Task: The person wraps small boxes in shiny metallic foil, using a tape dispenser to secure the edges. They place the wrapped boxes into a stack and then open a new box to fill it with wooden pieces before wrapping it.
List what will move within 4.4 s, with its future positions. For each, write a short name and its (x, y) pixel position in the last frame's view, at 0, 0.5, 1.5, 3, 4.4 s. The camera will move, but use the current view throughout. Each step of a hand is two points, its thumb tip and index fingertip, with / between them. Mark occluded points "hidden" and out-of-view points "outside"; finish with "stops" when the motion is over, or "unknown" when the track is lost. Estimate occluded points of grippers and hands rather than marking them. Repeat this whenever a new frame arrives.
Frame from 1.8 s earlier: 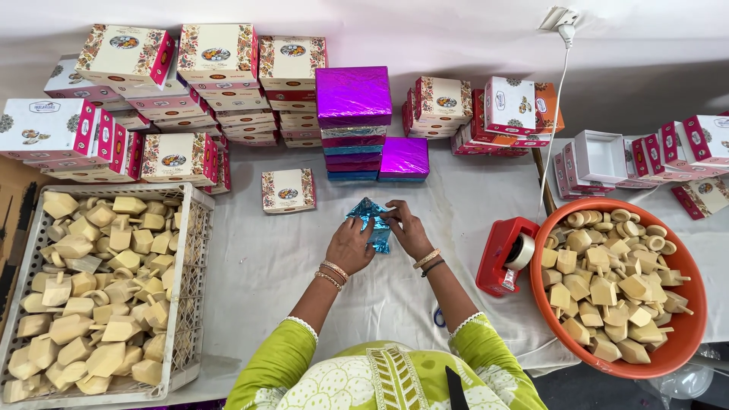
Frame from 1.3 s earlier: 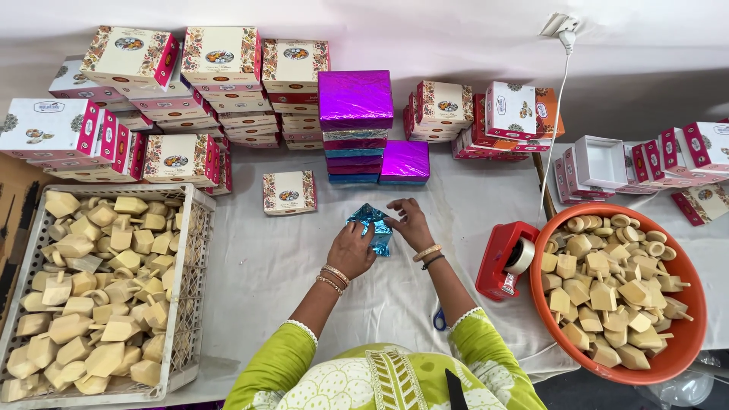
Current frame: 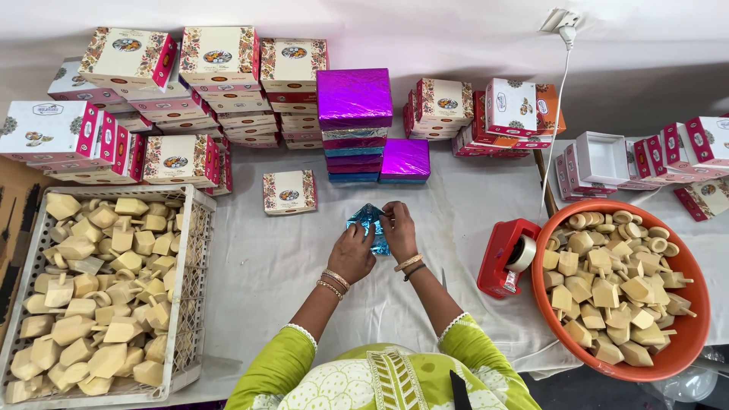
left hand: (370, 253)/(372, 224) (363, 243)/(365, 223) (361, 215)/(362, 209) (362, 235)/(367, 230) (362, 252)/(374, 227)
right hand: (382, 216)/(386, 208) (375, 223)/(378, 204) (380, 216)/(376, 207) (381, 234)/(380, 228) (378, 240)/(377, 232)

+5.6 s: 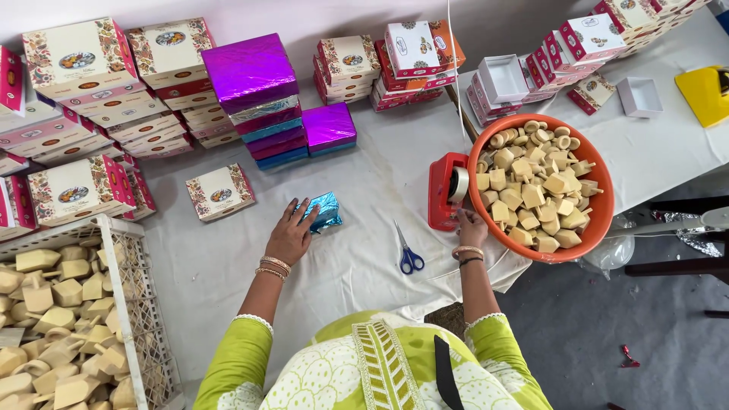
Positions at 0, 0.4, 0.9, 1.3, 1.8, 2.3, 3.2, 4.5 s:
right hand: (460, 208)/(460, 211) (461, 214)/(461, 215) (459, 219)/(460, 221) (461, 220)/(461, 222) (379, 233)/(380, 231) (328, 206)/(330, 204) (330, 205)/(336, 194) (462, 209)/(464, 211)

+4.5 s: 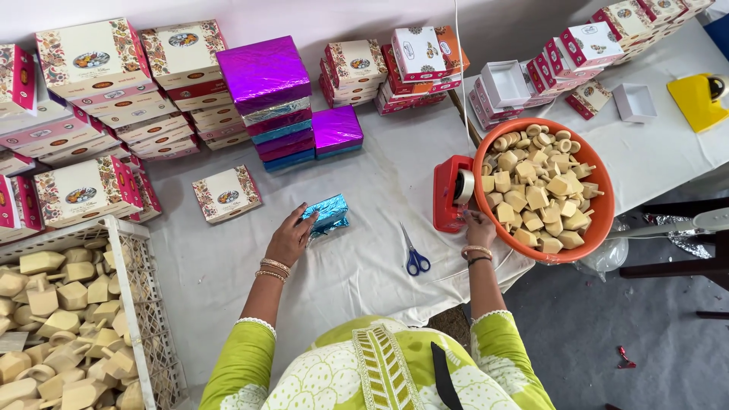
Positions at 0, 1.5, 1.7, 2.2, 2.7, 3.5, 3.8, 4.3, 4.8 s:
small box wrapped in blue foil: (327, 215) (330, 217) (331, 217) (320, 222) (320, 220) (317, 200) (321, 208) (334, 218) (330, 212)
left hand: (311, 226)/(319, 213) (310, 234)/(318, 218) (310, 232)/(318, 218) (310, 230)/(315, 219) (310, 229)/(314, 219) (297, 213)/(283, 205) (298, 235)/(284, 228) (313, 235)/(289, 211) (317, 208)/(312, 203)
right hand: (466, 210)/(467, 212) (461, 227)/(463, 232) (423, 247)/(425, 246) (322, 214)/(325, 211) (319, 214)/(325, 196) (363, 218)/(363, 218) (337, 250)/(336, 230) (342, 222)/(338, 199) (339, 218)/(332, 198)

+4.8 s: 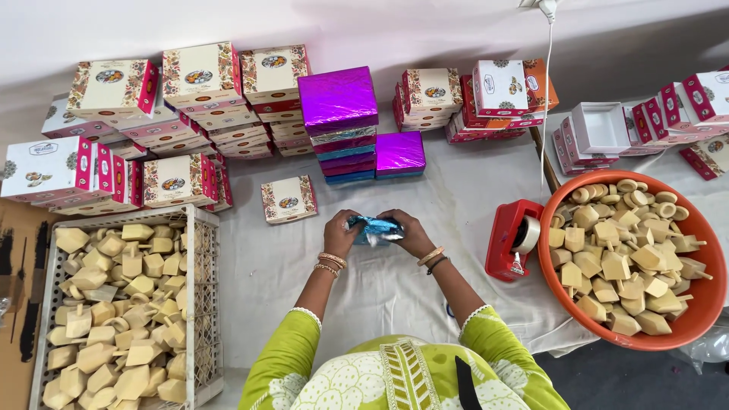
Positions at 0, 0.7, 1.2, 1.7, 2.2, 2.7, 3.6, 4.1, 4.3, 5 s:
left hand: (363, 223)/(359, 217) (372, 226)/(362, 217) (368, 224)/(362, 217) (370, 223)/(363, 218) (370, 224)/(363, 220) (367, 222)/(363, 218) (363, 234)/(348, 219) (357, 231)/(356, 228) (360, 234)/(359, 229) (359, 241)/(366, 232)
right hand: (381, 238)/(378, 217) (380, 224)/(380, 213) (394, 216)/(394, 209) (395, 217)/(399, 204) (395, 220)/(394, 207) (379, 246)/(367, 234) (374, 238)/(366, 220) (374, 239)/(368, 225) stops

